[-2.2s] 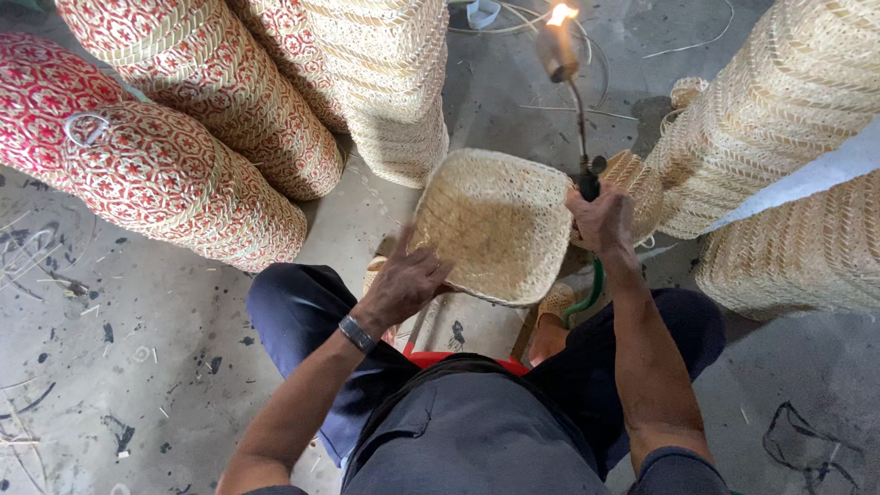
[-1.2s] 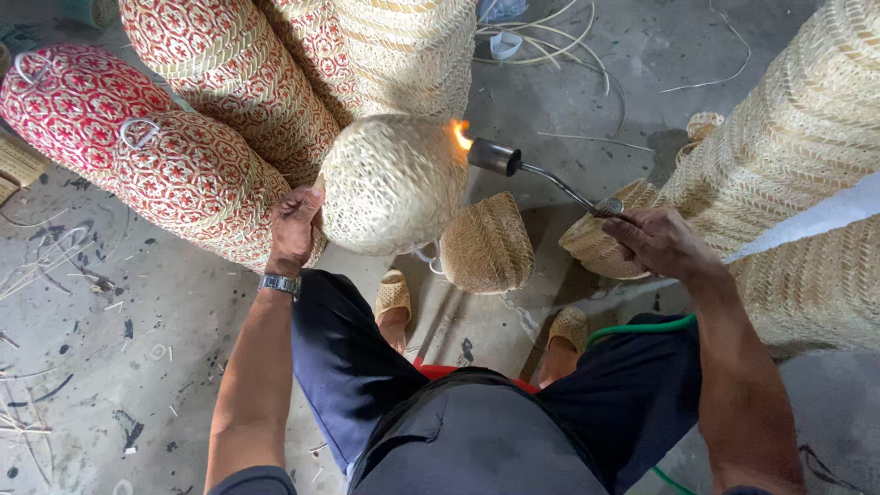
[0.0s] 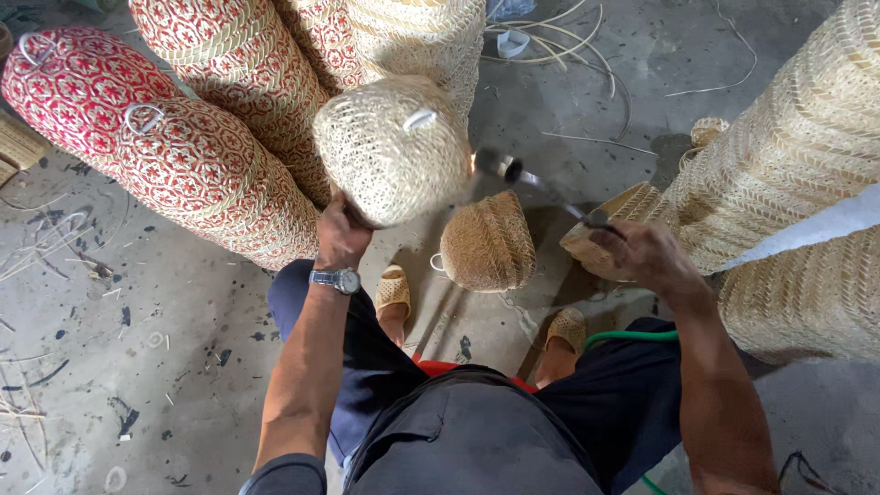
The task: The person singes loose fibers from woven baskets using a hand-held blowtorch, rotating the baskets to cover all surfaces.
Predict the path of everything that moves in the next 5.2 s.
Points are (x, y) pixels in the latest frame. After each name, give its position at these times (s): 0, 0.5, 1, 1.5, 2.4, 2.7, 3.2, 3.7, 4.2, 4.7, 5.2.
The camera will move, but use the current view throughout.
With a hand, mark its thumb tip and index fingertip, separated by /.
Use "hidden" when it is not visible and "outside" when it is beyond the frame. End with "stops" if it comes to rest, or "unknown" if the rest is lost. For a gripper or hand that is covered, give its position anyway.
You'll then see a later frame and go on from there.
gas blowtorch with green hose: (547, 190) (610, 133) (618, 101) (667, 118) (616, 124) (615, 119) (573, 161) (527, 198) (534, 205) (551, 182) (570, 156)
pale woven basket with loop handle: (392, 150) (363, 171) (352, 206) (358, 200) (375, 204) stops
pale woven basket with loop handle: hidden hidden hidden hidden hidden hidden hidden (496, 275) (502, 279) (513, 270) (497, 210)
short stack of nested woven baskets: (487, 242) (487, 242) (487, 242) (487, 242) (492, 233) (478, 251) (509, 266) (502, 284) stops
left hand: (341, 191)/(357, 179) (331, 209)/(345, 206) (367, 225)/(360, 241) (374, 223)/(343, 222) (514, 231)/(518, 202) (514, 249)/(512, 235) (505, 253)/(500, 250) (503, 233)/(507, 252) (524, 255)/(520, 258) (535, 253)/(534, 241) (479, 184)/(467, 179)
right hand: (596, 241)/(594, 244) (635, 196)/(642, 222) (634, 166)/(632, 191) (659, 167)/(654, 185) (590, 188)/(598, 193) (592, 183)/(600, 195) (560, 215)/(574, 231) (506, 240)/(532, 244) (509, 242)/(530, 246) (514, 227)/(530, 231) (497, 184)/(509, 189)

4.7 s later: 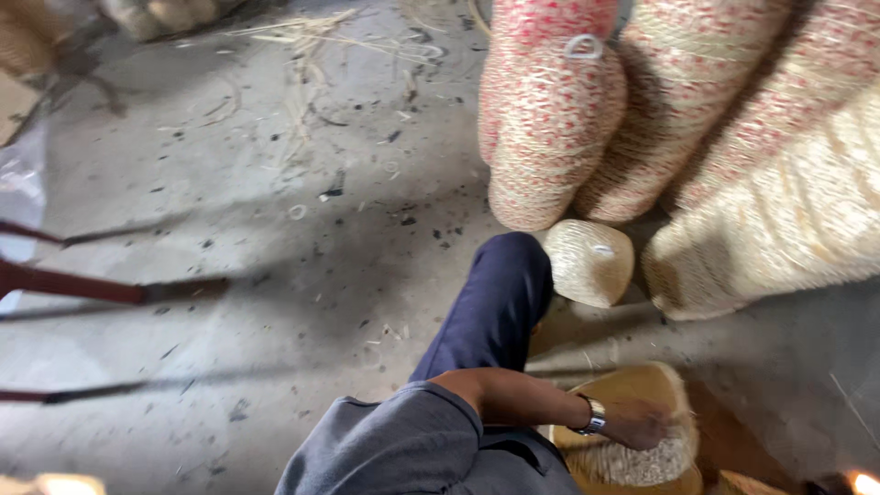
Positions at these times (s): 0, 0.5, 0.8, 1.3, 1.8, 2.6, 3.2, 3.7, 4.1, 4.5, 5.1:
gas blowtorch with green hose: (770, 424) (831, 435) outside (832, 425) (836, 440) (802, 437) (767, 423) (806, 436) (796, 432) (827, 422) (776, 420)
pale woven basket with loop handle: (630, 429) (687, 379) (666, 286) (665, 252) (657, 239) (671, 217) (699, 202) (693, 205) (682, 222) (677, 267) (677, 275)
left hand: (669, 446)/(679, 435) (700, 344)/(692, 326) (640, 228)/(633, 241) (631, 165)/(620, 184) (599, 161)/(641, 169) (591, 172)/(629, 176) (598, 186)/(620, 189) (600, 163)/(617, 159) (614, 157)/(619, 161) (648, 194)/(616, 220) (643, 225)/(625, 248)
right hand: (679, 406)/(686, 424) (715, 363)/(717, 377) outside outside outside outside outside outside outside outside outside

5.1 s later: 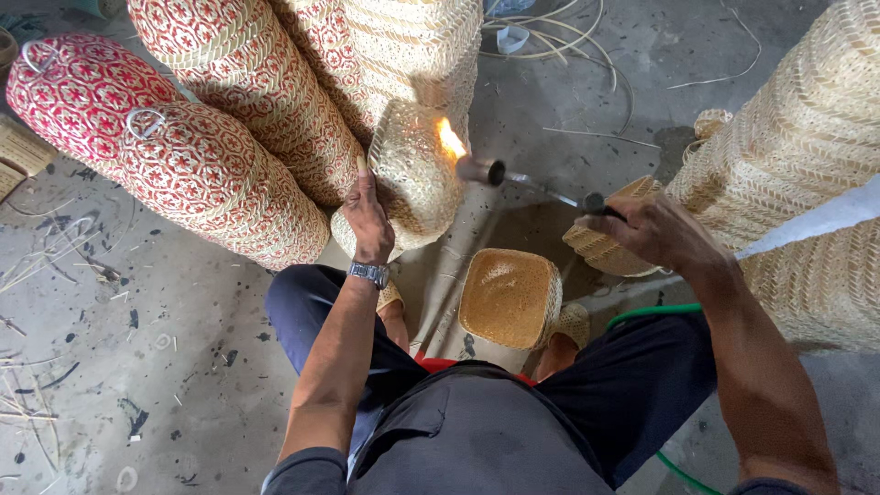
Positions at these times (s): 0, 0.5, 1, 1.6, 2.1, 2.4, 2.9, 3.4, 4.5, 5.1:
gas blowtorch with green hose: (542, 188) (518, 190) (520, 178) (538, 168) (563, 151) (562, 144) (534, 175) (525, 163) (558, 147) (529, 112)
pale woven basket with loop handle: (417, 172) (413, 175) (414, 171) (387, 145) (389, 131) (376, 116) (371, 117) (418, 138) (421, 160) (465, 190)
left hand: (361, 167)/(372, 192) (380, 185)/(383, 177) (360, 190)/(362, 177) (328, 181)/(334, 167) (313, 158)/(317, 146) (297, 159)/(304, 136) (311, 167)/(317, 152) (387, 174)/(387, 161) (469, 242)/(474, 221) (533, 264)/(529, 241)
right hand: (590, 221)/(606, 223) (568, 232)/(595, 237) (570, 224)/(586, 227) (589, 208)/(598, 211) (603, 194)/(615, 211) (607, 188)/(615, 208) (577, 225)/(588, 237) (579, 213)/(588, 218) (579, 189)/(597, 193) (538, 194)/(559, 205)

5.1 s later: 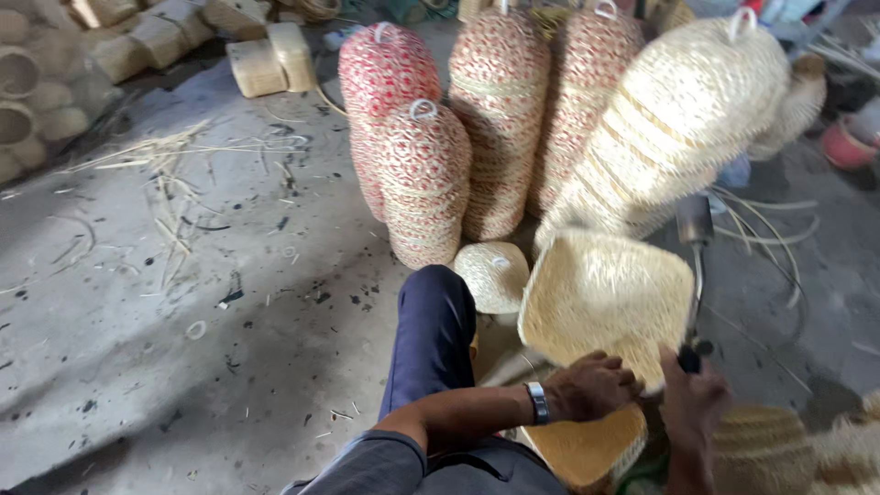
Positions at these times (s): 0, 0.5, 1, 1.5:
gas blowtorch with green hose: (697, 282) (733, 321) (755, 307) (666, 302)
pale woven basket with loop handle: (606, 305) (642, 375) (637, 353) (607, 263)
left hand: (630, 406)/(637, 383) (567, 322)/(568, 315) (561, 339)/(568, 331) (550, 292)/(553, 283)
right hand: (662, 352)/(675, 375) (716, 391)/(717, 393) (735, 370)/(750, 385) (675, 374)/(693, 377)

